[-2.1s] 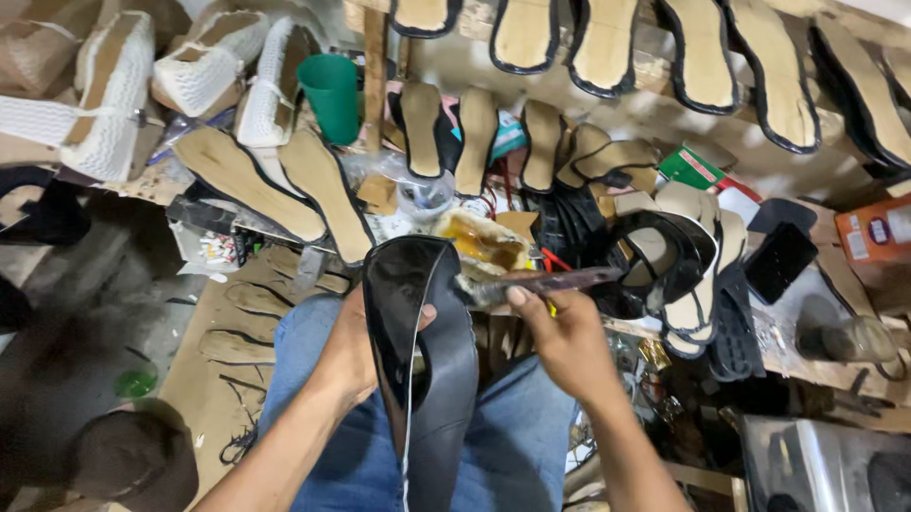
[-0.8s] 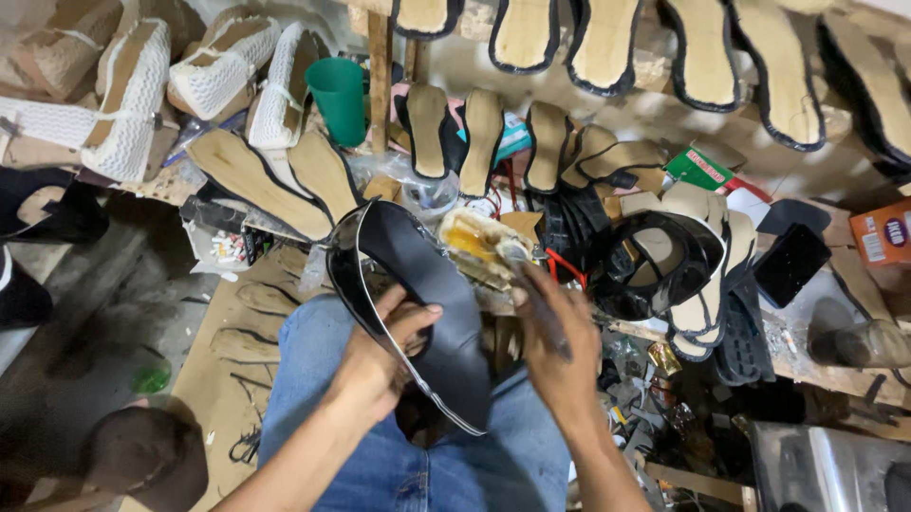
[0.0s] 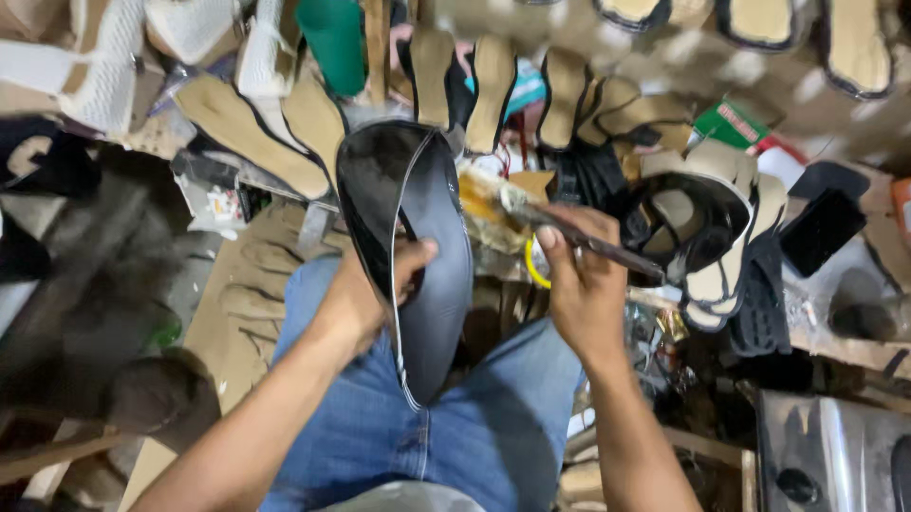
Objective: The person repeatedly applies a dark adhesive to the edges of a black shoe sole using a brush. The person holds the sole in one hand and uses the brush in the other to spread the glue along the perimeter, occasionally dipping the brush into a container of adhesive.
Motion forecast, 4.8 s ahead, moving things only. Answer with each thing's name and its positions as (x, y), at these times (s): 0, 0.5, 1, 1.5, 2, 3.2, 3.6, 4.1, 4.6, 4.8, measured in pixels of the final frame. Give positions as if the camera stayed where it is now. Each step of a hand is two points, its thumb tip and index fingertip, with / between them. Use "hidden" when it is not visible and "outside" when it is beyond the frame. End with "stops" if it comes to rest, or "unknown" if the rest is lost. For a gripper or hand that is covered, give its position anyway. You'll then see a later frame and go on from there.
black shoe upper: (408, 256) (398, 246) (426, 262) (424, 265) (423, 258) (357, 248) (347, 245) (338, 225) (325, 292) (314, 291)
dark-handled glue brush: (581, 239) (570, 242) (577, 242) (603, 241) (561, 226) (528, 207) (573, 209) (568, 244) (569, 232) (555, 246)
left hand: (432, 250)/(411, 249) (428, 245)/(408, 240) (448, 256)/(450, 238) (445, 252)/(453, 236) (440, 248)/(440, 234) (404, 249)/(380, 202) (398, 253)/(408, 241) (397, 223)/(411, 213) (416, 262)/(434, 275) (402, 255)/(424, 259)
right hand: (542, 233)/(545, 214) (545, 243)/(550, 223) (551, 247)/(555, 236) (569, 242)/(558, 232) (533, 243)/(528, 229) (508, 217)/(517, 214) (536, 235)/(539, 239) (536, 258)/(527, 251) (535, 239)/(532, 222) (519, 253)/(515, 231)

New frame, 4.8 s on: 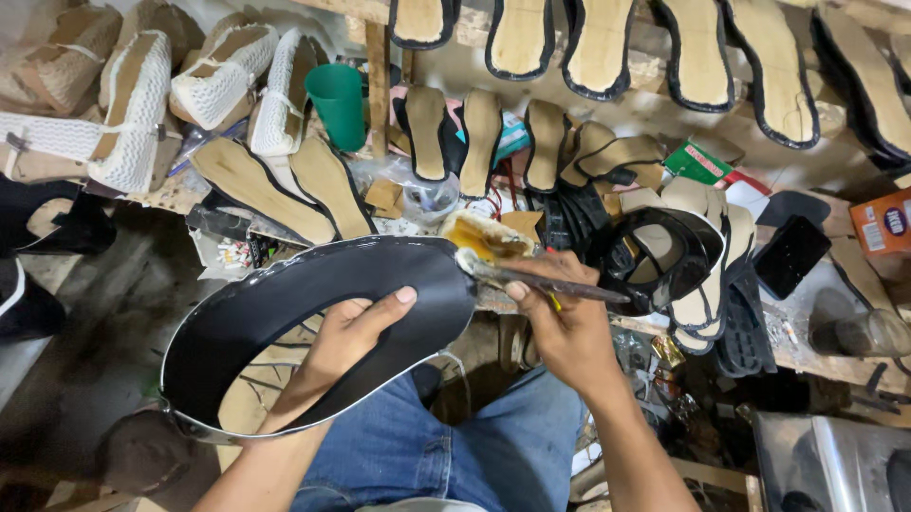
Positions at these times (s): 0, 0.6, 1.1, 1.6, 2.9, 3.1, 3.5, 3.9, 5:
black shoe upper: (319, 336) (365, 326) (383, 342) (380, 333) (400, 295) (405, 291) (401, 268) (411, 302) outside
dark-handled glue brush: (544, 283) (509, 241) (561, 248) (558, 288) (564, 262) (558, 288) (517, 358) (538, 282) outside
left hand: (402, 297)/(422, 300) (404, 282)/(398, 303) (415, 293)/(402, 307) (413, 283)/(411, 297) (417, 282)/(394, 302) (430, 279)/(410, 296) (421, 262)/(411, 247) (429, 274)/(419, 285) (404, 256)/(418, 237)
right hand: (511, 291)/(506, 270) (499, 252)/(503, 244) (528, 257)/(517, 256) (514, 297)/(509, 286) (534, 270)/(519, 267) (524, 291)/(518, 274) (488, 369)/(484, 342) (510, 297)/(507, 288) outside

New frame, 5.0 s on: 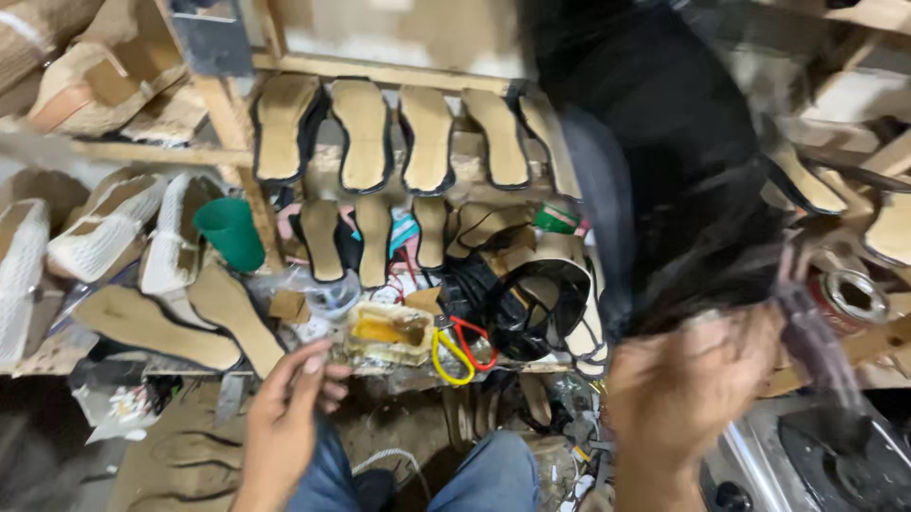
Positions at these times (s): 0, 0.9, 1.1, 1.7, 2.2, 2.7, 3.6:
dark-handled glue brush: (818, 348) (756, 212) (746, 189) (624, 370) (414, 320) (470, 320) (462, 385)
black shoe upper: (538, 309) (538, 309) (538, 309) (518, 309) outside (296, 507) (385, 418)
left hand: (314, 366)/(326, 344) (276, 415)/(288, 401) (423, 402)/(422, 374) (450, 371)/(454, 360) outside/(260, 510) (323, 438)/(313, 407) (353, 394)/(351, 350)

